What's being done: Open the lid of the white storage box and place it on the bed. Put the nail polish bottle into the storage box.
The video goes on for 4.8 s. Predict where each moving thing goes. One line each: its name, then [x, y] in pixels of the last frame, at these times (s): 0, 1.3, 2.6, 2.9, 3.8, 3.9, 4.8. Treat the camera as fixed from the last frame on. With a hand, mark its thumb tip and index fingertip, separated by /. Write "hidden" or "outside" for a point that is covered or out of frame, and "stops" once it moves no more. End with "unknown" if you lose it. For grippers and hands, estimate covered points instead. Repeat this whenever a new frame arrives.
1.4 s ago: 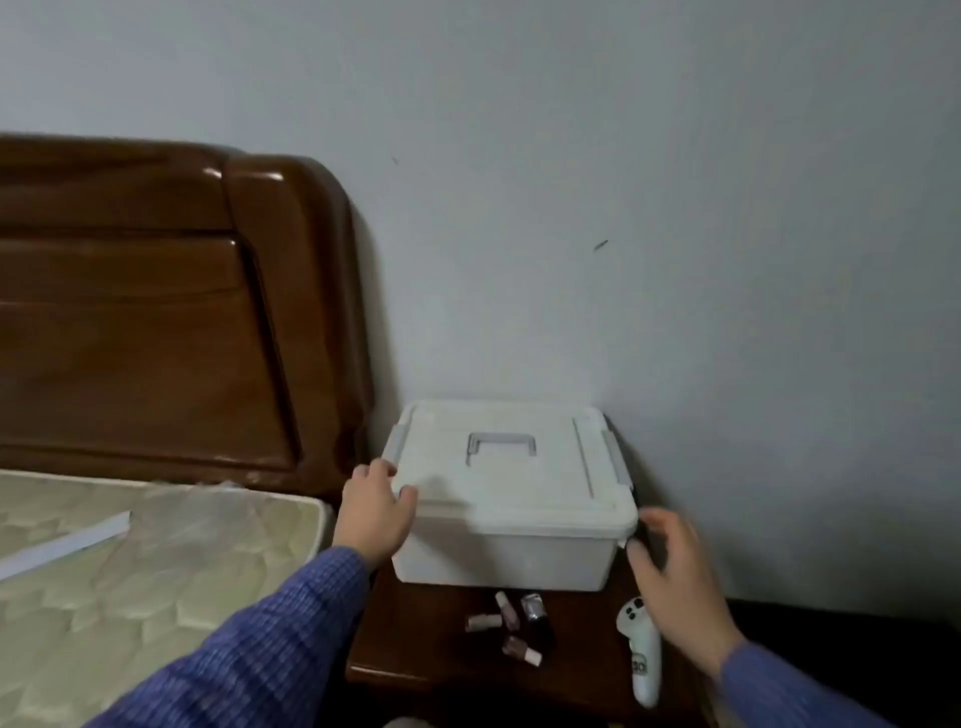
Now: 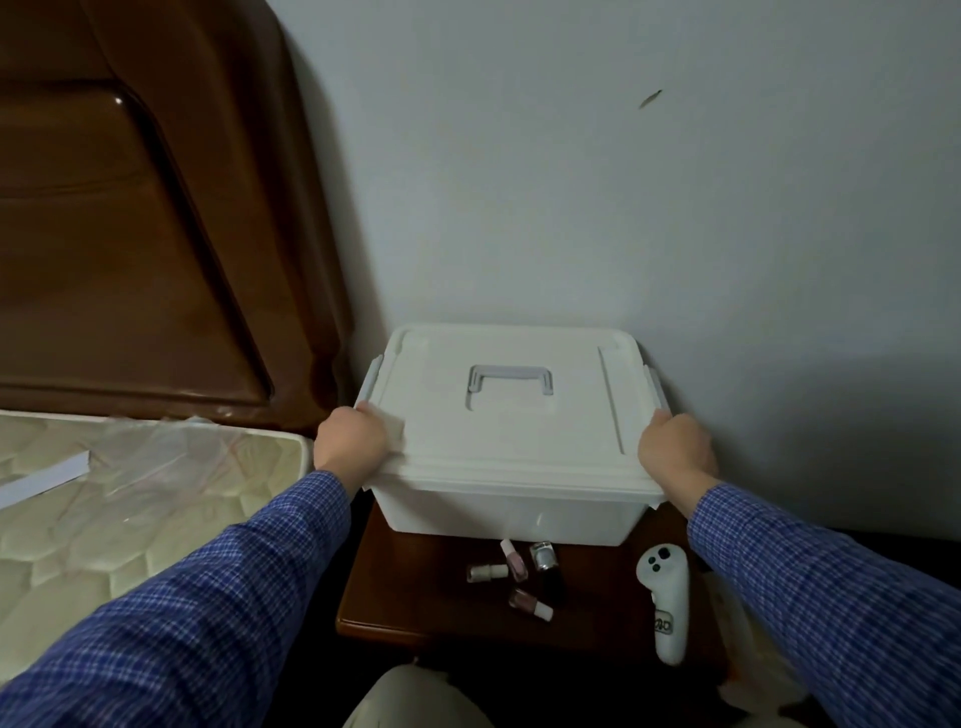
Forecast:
white storage box lid: [510, 405] [519, 377] [251, 468] [96, 546] [135, 534] stops
left hand: [357, 406]/[360, 430] [375, 386]/[364, 401] outside outside outside [9, 645]/[10, 647] [469, 584]/[472, 554]
right hand: [667, 412]/[662, 436] [666, 397]/[664, 412] [413, 413]/[395, 408] [256, 482]/[267, 479] [143, 615]/[155, 603] [152, 614]/[164, 604] [571, 620]/[572, 606]

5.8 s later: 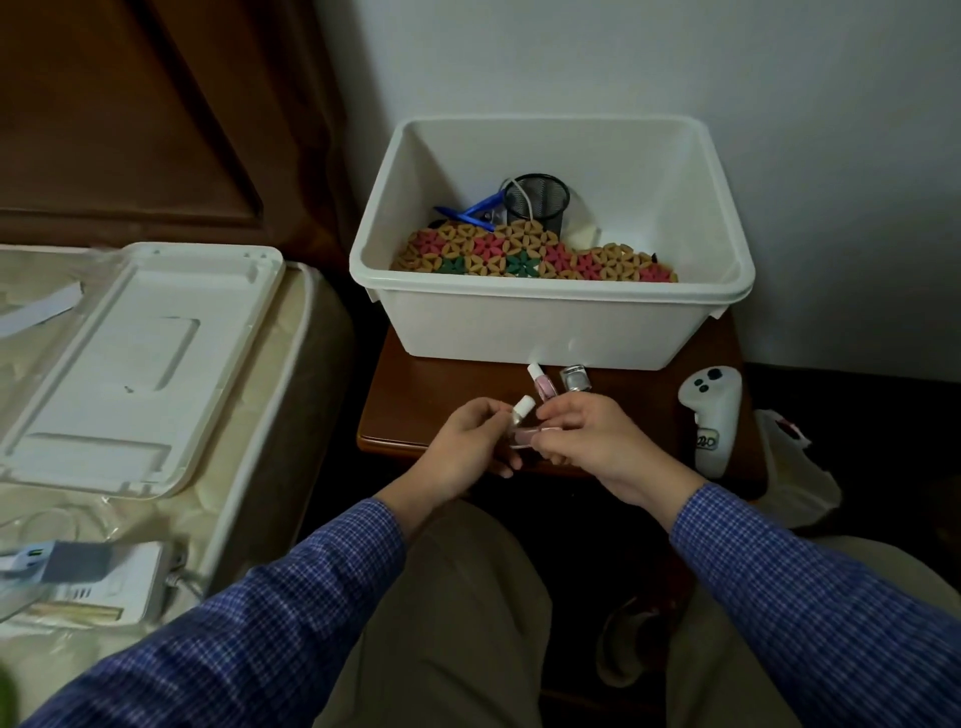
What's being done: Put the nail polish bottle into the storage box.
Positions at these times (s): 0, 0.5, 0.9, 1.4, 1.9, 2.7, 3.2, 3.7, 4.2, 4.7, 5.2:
beige nail polish with white cap: [517, 413] [509, 409] [475, 405] [468, 400] [482, 401] [563, 355] [569, 92] [573, 110] [563, 111] [567, 115] [584, 127]
mauve nail polish with white cap: [527, 437] [524, 416] [484, 416] [474, 415] [490, 415] [585, 368] [591, 103] [586, 117] [575, 120] [579, 123] [595, 133]
pink nail polish with white cap: [542, 381] [542, 381] [542, 381] [542, 381] [540, 376] [617, 372] [707, 89] [632, 216] [628, 223] [628, 220] [631, 210]
silver nail polish with black cap: [575, 380] [575, 380] [577, 383] [599, 393] [566, 375] [675, 361] [758, 52] [621, 206] [622, 217] [622, 209] [643, 77]
left hand: [508, 415]/[517, 421] [512, 420]/[514, 417] [478, 418]/[491, 411] [472, 411]/[485, 399] [485, 414]/[498, 396] [572, 375]/[580, 348] [582, 113]/[565, 94] [582, 126]/[574, 116] [570, 129]/[564, 121] [574, 131]/[570, 126] [584, 146]/[586, 136]
right hand: [523, 443]/[531, 417] [514, 426]/[516, 408] [567, 399]/[589, 385] [617, 366]/[608, 371] [537, 378]/[554, 386] [603, 369]/[598, 367] [683, 102]/[701, 107] [629, 223]/[638, 202] [634, 217]/[643, 205] [632, 219]/[639, 200] [612, 103]/[620, 118]

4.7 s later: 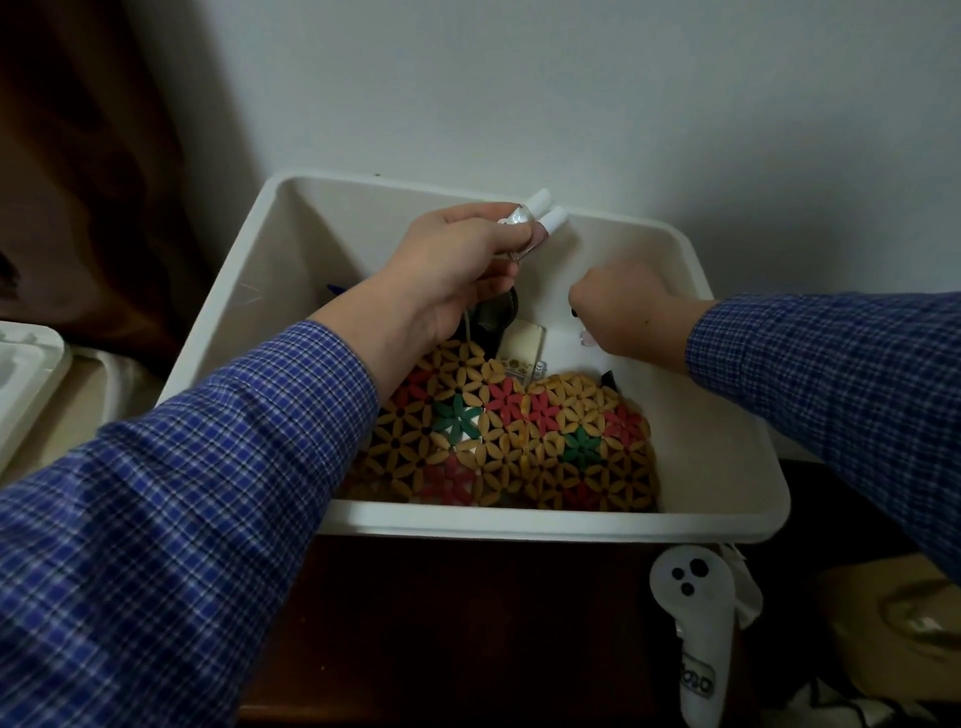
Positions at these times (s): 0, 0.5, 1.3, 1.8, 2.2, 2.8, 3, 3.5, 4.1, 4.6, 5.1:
beige nail polish with white cap: [527, 210] [547, 232] [522, 233] [541, 240] [557, 251] [571, 305] [568, 318] stops
mauve nail polish with white cap: [545, 227] [564, 245] [580, 332] stops
silver nail polish with black cap: [575, 312] [631, 178] [572, 303] [567, 305] [603, 189] [567, 281] [559, 295] [559, 304] [594, 324] [589, 348] [591, 349]
left hand: [538, 237]/[529, 223] [549, 259]/[550, 240] [530, 251]/[523, 243] [549, 268]/[540, 256] [556, 284]/[552, 270] [549, 286]/[548, 288] [549, 279]/[545, 283] [549, 274]/[544, 282] [528, 263]/[529, 273] [536, 266]/[535, 273] [535, 266]/[537, 273]
right hand: [587, 327]/[596, 305] [590, 207]/[595, 224] [577, 331]/[591, 309] [578, 332]/[599, 310] [569, 223]/[574, 237] [574, 302]/[580, 295] [572, 312]/[573, 300] [579, 310]/[586, 304] [586, 332]/[611, 319] [595, 335]/[603, 334] [614, 334]/[615, 322]

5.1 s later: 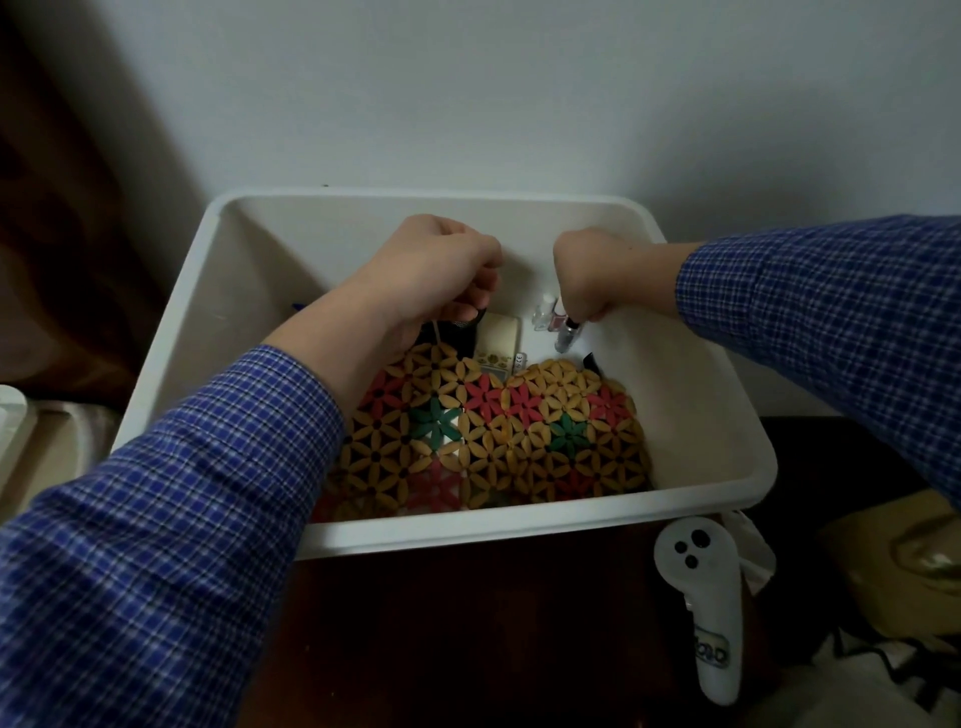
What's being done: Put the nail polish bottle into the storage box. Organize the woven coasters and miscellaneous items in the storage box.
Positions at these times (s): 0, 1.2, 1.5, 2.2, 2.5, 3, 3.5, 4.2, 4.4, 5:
silver nail polish with black cap: [568, 333] [580, 313] stops
woven flower coaster: [437, 423] [437, 423] [437, 423] [429, 420] [414, 357] [434, 300] [414, 277] hidden hidden hidden
woven flower coaster: [568, 434] [568, 434] [568, 434] [572, 418] [573, 406] [573, 284] [508, 284] [484, 274] [443, 266] [417, 272]
left hand: [496, 257]/[498, 263] [490, 256]/[496, 267] [470, 325]/[480, 318] [450, 370]/[453, 369] [414, 297]/[387, 319] [438, 230]/[436, 182] [391, 209]/[471, 229] [459, 250]/[452, 239] [408, 243]/[417, 226] [376, 246]/[326, 183]
right hand: [589, 315]/[587, 303] [575, 299]/[559, 298] [556, 382]/[520, 352] [549, 381]/[540, 369] [560, 345]/[558, 360] [605, 176]/[583, 205] [550, 215]/[527, 230] [559, 207]/[532, 225] [557, 305]/[545, 295] [541, 412]/[524, 355]

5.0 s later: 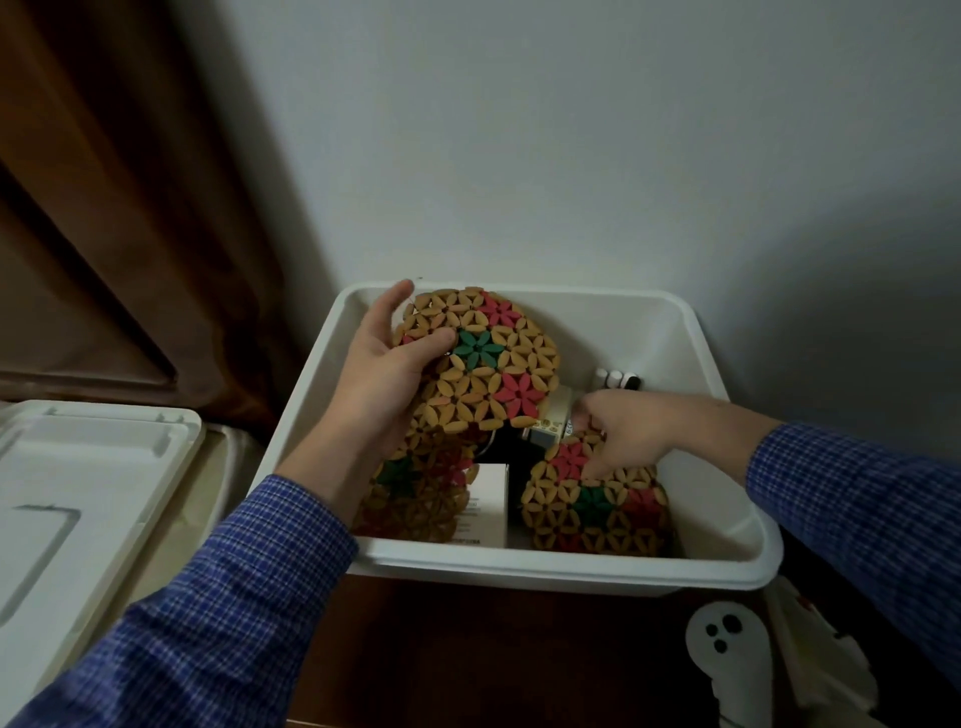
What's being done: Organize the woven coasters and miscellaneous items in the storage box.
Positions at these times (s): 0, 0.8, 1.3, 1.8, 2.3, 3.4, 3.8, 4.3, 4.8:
woven flower coaster: [478, 354] [488, 361] [467, 373] [468, 297] hidden hidden hidden hidden hidden
woven flower coaster: [593, 501] [635, 381] [569, 350] [567, 357] [537, 380] [446, 322] [363, 294] [356, 294] [384, 336]
woven flower coaster: [410, 483] [410, 483] [410, 483] [410, 483] [410, 483] [410, 483] [391, 477] [395, 470] [464, 314]
left hand: [448, 334]/[419, 286] [455, 337]/[479, 326] [476, 334]/[507, 350] [452, 318]/[480, 335] [463, 314]/[471, 327] [405, 290]/[447, 297] [322, 275]/[379, 270] [312, 275]/[368, 272] [374, 293]/[423, 295]
right hand: [580, 476]/[572, 423] [641, 296]/[611, 315] [624, 292]/[590, 299] [639, 326]/[594, 314] [588, 346]/[555, 344] [494, 303]/[516, 273] [440, 453]/[456, 437] [426, 442]/[449, 428] [519, 271]/[533, 262]

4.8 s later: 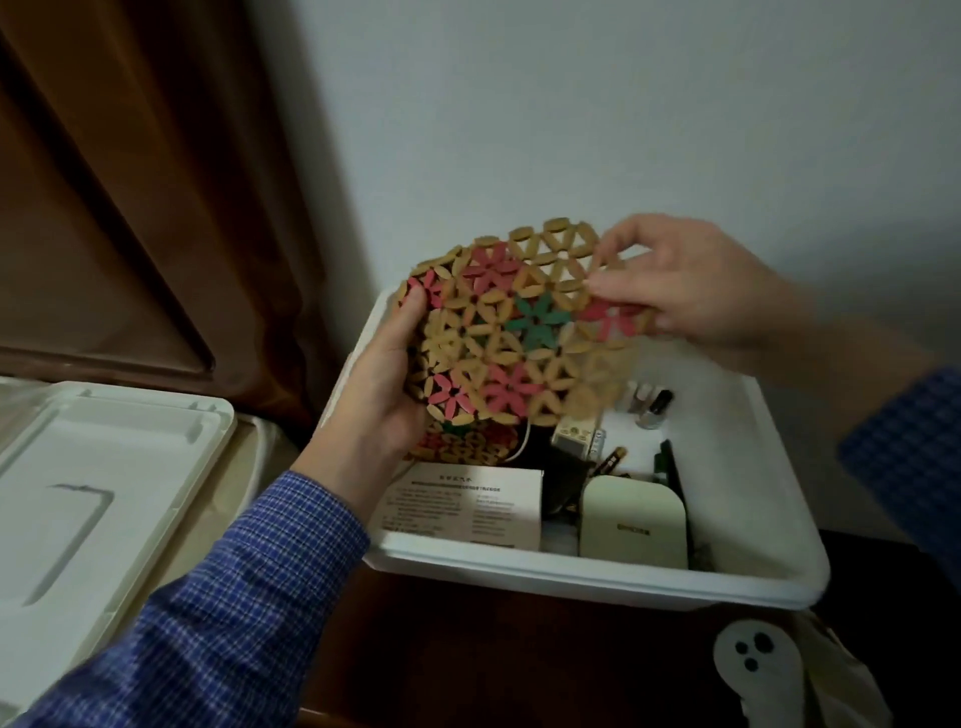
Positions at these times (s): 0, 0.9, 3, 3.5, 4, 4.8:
woven flower coaster: [533, 321] [498, 336] [502, 341] [506, 355] [489, 336] [539, 350]
pale green rounded case: [632, 527] [636, 527] [446, 487] stops
dark green pens: [667, 468] hidden hidden hidden [654, 477] [455, 537]
left hand: [426, 295]/[473, 298] [456, 316]/[477, 318] [457, 317]/[479, 313] [468, 323]/[486, 322] [448, 313]/[474, 309] [504, 315]/[521, 318]
right hand: [580, 281]/[594, 273] [640, 524]/[652, 493] unknown

